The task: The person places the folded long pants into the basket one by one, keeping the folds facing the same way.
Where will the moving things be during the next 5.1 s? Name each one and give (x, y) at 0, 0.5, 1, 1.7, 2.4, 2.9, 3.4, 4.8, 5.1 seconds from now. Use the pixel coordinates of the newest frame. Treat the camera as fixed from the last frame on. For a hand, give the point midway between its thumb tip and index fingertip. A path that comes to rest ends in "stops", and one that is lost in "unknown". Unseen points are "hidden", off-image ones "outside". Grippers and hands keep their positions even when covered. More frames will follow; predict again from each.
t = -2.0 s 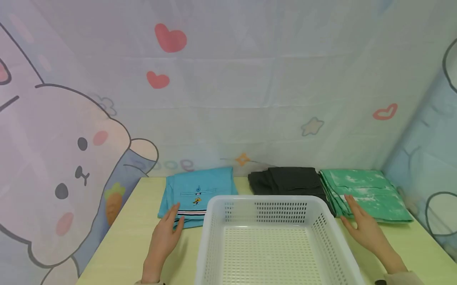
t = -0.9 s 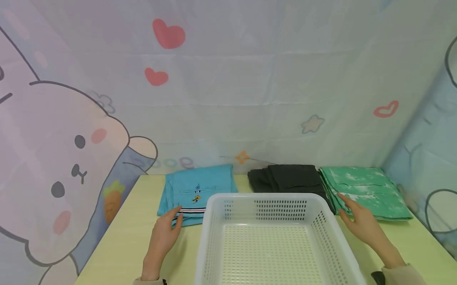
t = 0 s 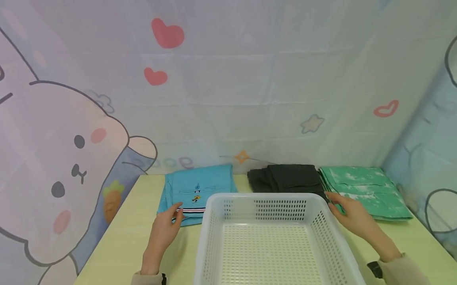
left hand: (185, 203) (186, 203) (187, 204) (186, 206) (180, 206) (176, 204) (175, 203) (168, 203) (168, 203)
right hand: (319, 195) (312, 193) (302, 188) (298, 181) (291, 180) (286, 180) (278, 180) (260, 182) (256, 178)

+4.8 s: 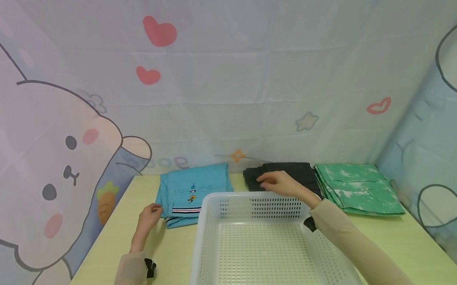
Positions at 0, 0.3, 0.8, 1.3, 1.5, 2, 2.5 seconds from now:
right hand: (256, 181) (252, 177) (249, 176) (247, 175) (245, 173) (242, 173) (240, 168)

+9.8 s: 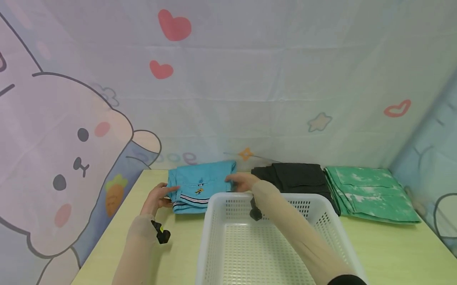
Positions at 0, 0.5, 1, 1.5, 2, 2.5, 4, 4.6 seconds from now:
folded light blue pants: (201, 184) (202, 182) (202, 182) (202, 181) (202, 173) (204, 169) (205, 154) hidden
left hand: (175, 183) (178, 181) (181, 178) (179, 174) (179, 166) (181, 162) (182, 147) unknown
right hand: (227, 178) (227, 175) (227, 173) (229, 172) (230, 171) (229, 171) (233, 160) unknown

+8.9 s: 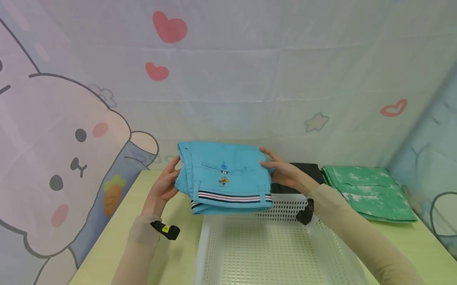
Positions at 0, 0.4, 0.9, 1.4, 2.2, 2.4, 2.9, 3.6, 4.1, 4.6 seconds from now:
folded light blue pants: (224, 175) (226, 178) (232, 180) (236, 182) (245, 188) (247, 191) (253, 199) (263, 211) (269, 224) (273, 234)
left hand: (186, 159) (187, 160) (191, 161) (196, 163) (202, 168) (204, 169) (207, 171) (215, 182) (222, 192) (226, 202)
right hand: (258, 155) (259, 158) (270, 157) (274, 164) (288, 171) (290, 172) (297, 178) (308, 187) (310, 197) (312, 205)

